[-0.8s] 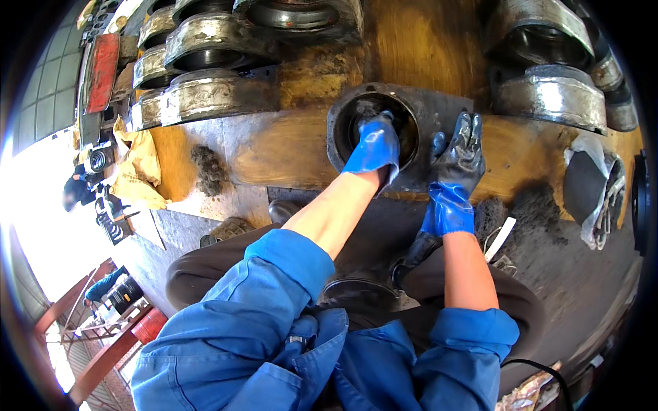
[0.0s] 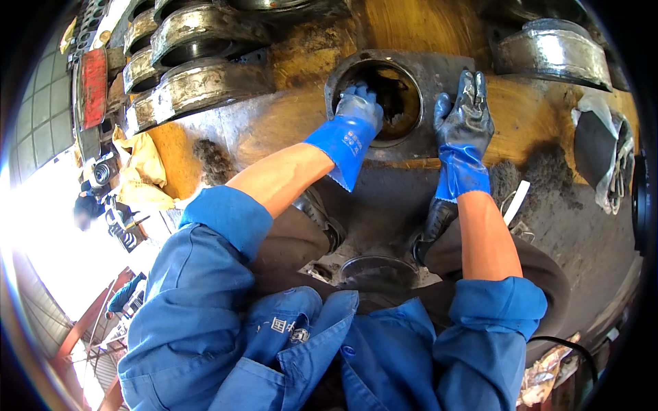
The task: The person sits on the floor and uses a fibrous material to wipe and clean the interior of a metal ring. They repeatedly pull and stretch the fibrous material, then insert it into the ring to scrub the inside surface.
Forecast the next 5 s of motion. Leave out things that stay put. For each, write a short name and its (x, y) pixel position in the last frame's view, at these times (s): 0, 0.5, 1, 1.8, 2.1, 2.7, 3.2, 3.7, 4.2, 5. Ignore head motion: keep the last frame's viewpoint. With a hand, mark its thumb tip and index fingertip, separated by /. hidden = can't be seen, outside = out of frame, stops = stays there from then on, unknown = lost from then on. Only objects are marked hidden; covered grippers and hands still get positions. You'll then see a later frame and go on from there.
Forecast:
dark oily wad of fibrous cotton waste: (382, 95) (399, 103) (393, 90) (389, 89) (378, 88) hidden hidden (371, 96) (377, 83) (402, 132)
left hand: (372, 114)/(367, 107) (370, 118)/(367, 115) (386, 132)/(394, 127) (370, 107)/(378, 99) (359, 107)/(363, 89) (361, 110)/(363, 106) (411, 111)/(396, 91) (371, 114)/(374, 106) (394, 102)/(391, 96) (390, 137)/(400, 124)
right hand: (448, 95)/(468, 75) (431, 88)/(450, 65) (451, 98)/(470, 78) (447, 96)/(465, 75) (450, 95)/(465, 73) (446, 95)/(465, 74) (450, 99)/(470, 77) (448, 96)/(467, 74) (446, 92)/(465, 70) (450, 96)/(471, 76)

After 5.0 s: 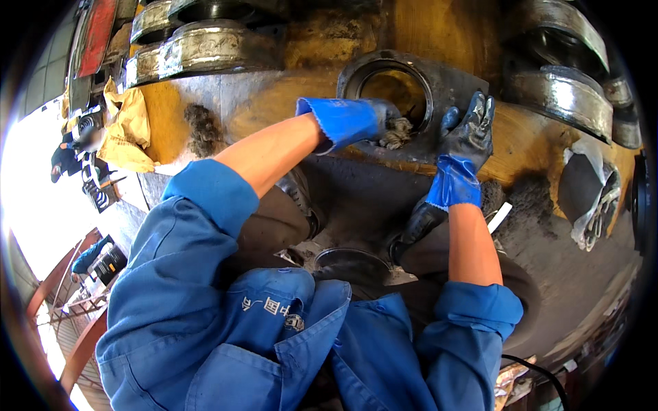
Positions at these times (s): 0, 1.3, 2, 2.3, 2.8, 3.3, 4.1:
dark oily wad of fibrous cotton waste: (396, 130) (371, 101) (437, 89) (409, 74) (358, 64) (334, 68) (363, 169)
left hand: (384, 133)/(395, 123) (371, 109)/(372, 98) (236, 10)/outside (221, 17)/outside (192, 33)/(188, 16) (186, 32)/(180, 18) (185, 34)/(181, 23)
right hand: (453, 106)/(477, 92) (446, 96)/(467, 83) (440, 95)/(465, 73) (417, 72)/(435, 51) (387, 78)/(381, 59) (340, 68)/(336, 53) (367, 161)/(353, 151)

